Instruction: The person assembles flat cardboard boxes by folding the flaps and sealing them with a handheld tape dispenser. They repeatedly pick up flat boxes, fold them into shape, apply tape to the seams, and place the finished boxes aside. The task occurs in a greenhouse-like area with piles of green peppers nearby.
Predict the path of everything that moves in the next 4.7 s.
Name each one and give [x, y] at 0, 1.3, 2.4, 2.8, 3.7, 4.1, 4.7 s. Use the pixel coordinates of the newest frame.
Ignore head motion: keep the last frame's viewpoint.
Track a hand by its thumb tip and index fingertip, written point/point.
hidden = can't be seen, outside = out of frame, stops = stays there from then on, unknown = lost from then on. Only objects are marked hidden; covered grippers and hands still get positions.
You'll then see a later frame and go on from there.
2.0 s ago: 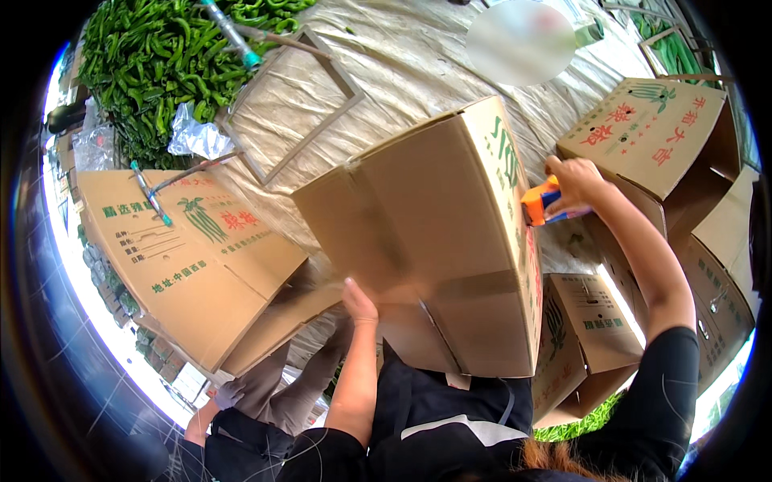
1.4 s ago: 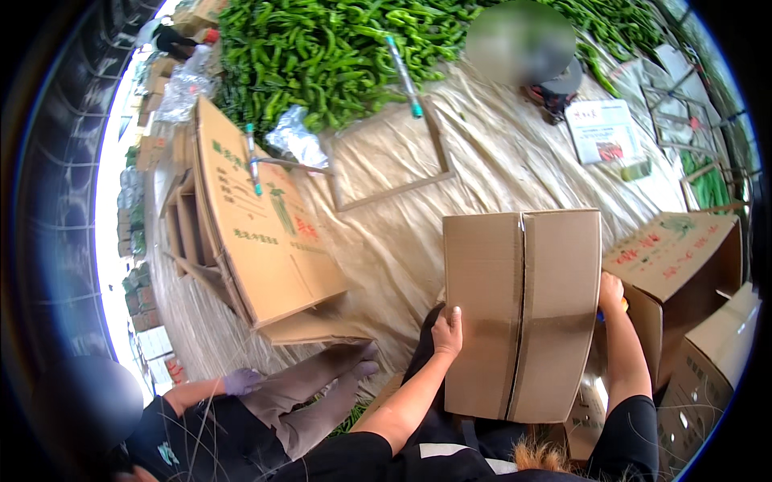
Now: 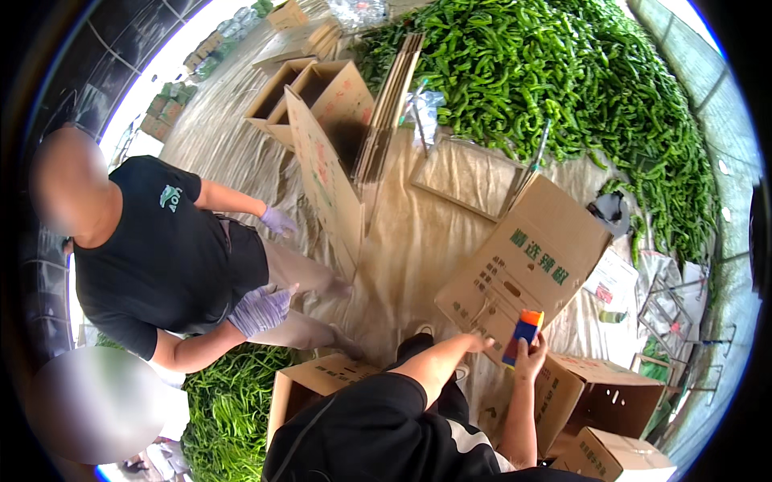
printed cardboard pepper box: [525, 265] [556, 259] [556, 259] [560, 252] [589, 232] [549, 296] [548, 275]
orange and blue tape dispenser: [522, 337] [394, 298] [613, 168] stops
left hand: [507, 338]/[499, 323] [391, 279]/[420, 272] [603, 271]/[597, 248] [609, 249]/[617, 230] [605, 286]/[602, 286] [610, 286]/[592, 295] [589, 262]/[587, 275]
right hand: [529, 344]/[545, 336] [551, 389]/[555, 382] [599, 431]/[598, 431] [630, 408]/[624, 411] [685, 321]/[681, 322] [678, 335]/[674, 343] [704, 286]/[703, 293]

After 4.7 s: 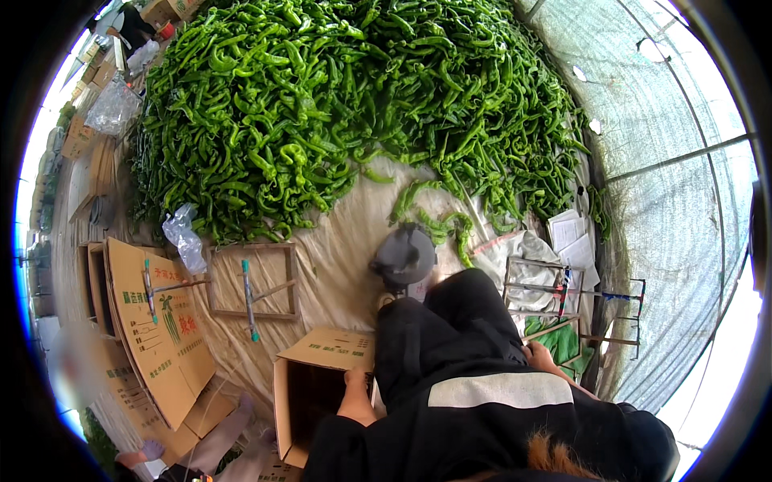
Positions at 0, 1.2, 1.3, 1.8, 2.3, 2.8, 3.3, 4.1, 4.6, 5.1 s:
printed cardboard pepper box: [323, 386] [324, 354] stops
left hand: [355, 361]/[361, 370] [424, 248]/[423, 266] [426, 245]/[425, 265] [387, 232]/[375, 236] [370, 227]/[348, 224] [245, 253]/[233, 279] [431, 317]/[424, 327] [425, 314]/[416, 314] [422, 308]/[409, 316] [389, 332]/[380, 357]
right hand: [521, 347]/[524, 349] [546, 245]/[549, 245] [544, 244]/[547, 244] [432, 235]/[423, 226] [419, 259]/[406, 253] [402, 201]/[393, 191] [432, 214]/[424, 206] [421, 230]/[417, 224] [421, 215]/[419, 210] [361, 165]/[358, 159]

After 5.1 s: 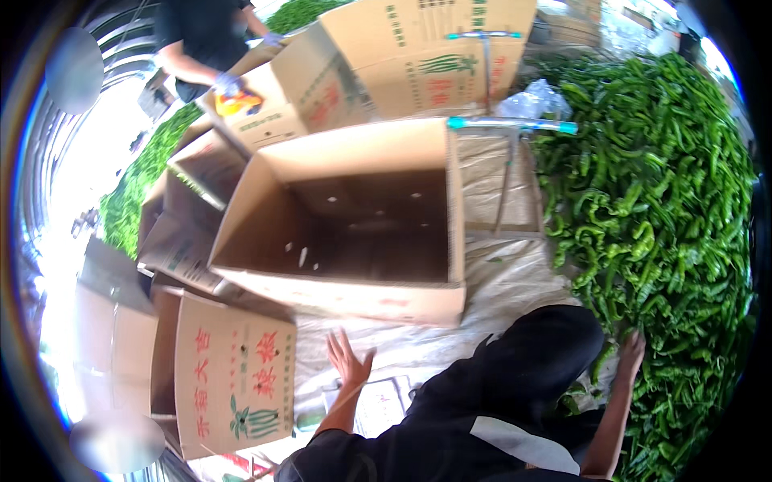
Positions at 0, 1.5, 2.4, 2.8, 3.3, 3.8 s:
printed cardboard pepper box: [350, 223] [350, 223] [350, 223] [350, 223] [350, 223] [339, 296]
metal stand with teal-tipped T-handle: [504, 181] [485, 183] [483, 186] [476, 185] [492, 199] [496, 198]
left hand: [374, 353]/[340, 330] [484, 156]/[488, 121] [493, 144]/[479, 121] [481, 141]/[473, 113] [507, 163]/[506, 114] [398, 225]/[378, 176]
right hand: [629, 334]/[633, 329] [518, 311]/[535, 281] [532, 307]/[547, 285] [554, 371]/[571, 358] [595, 466]/[610, 460] [594, 469]/[587, 481]

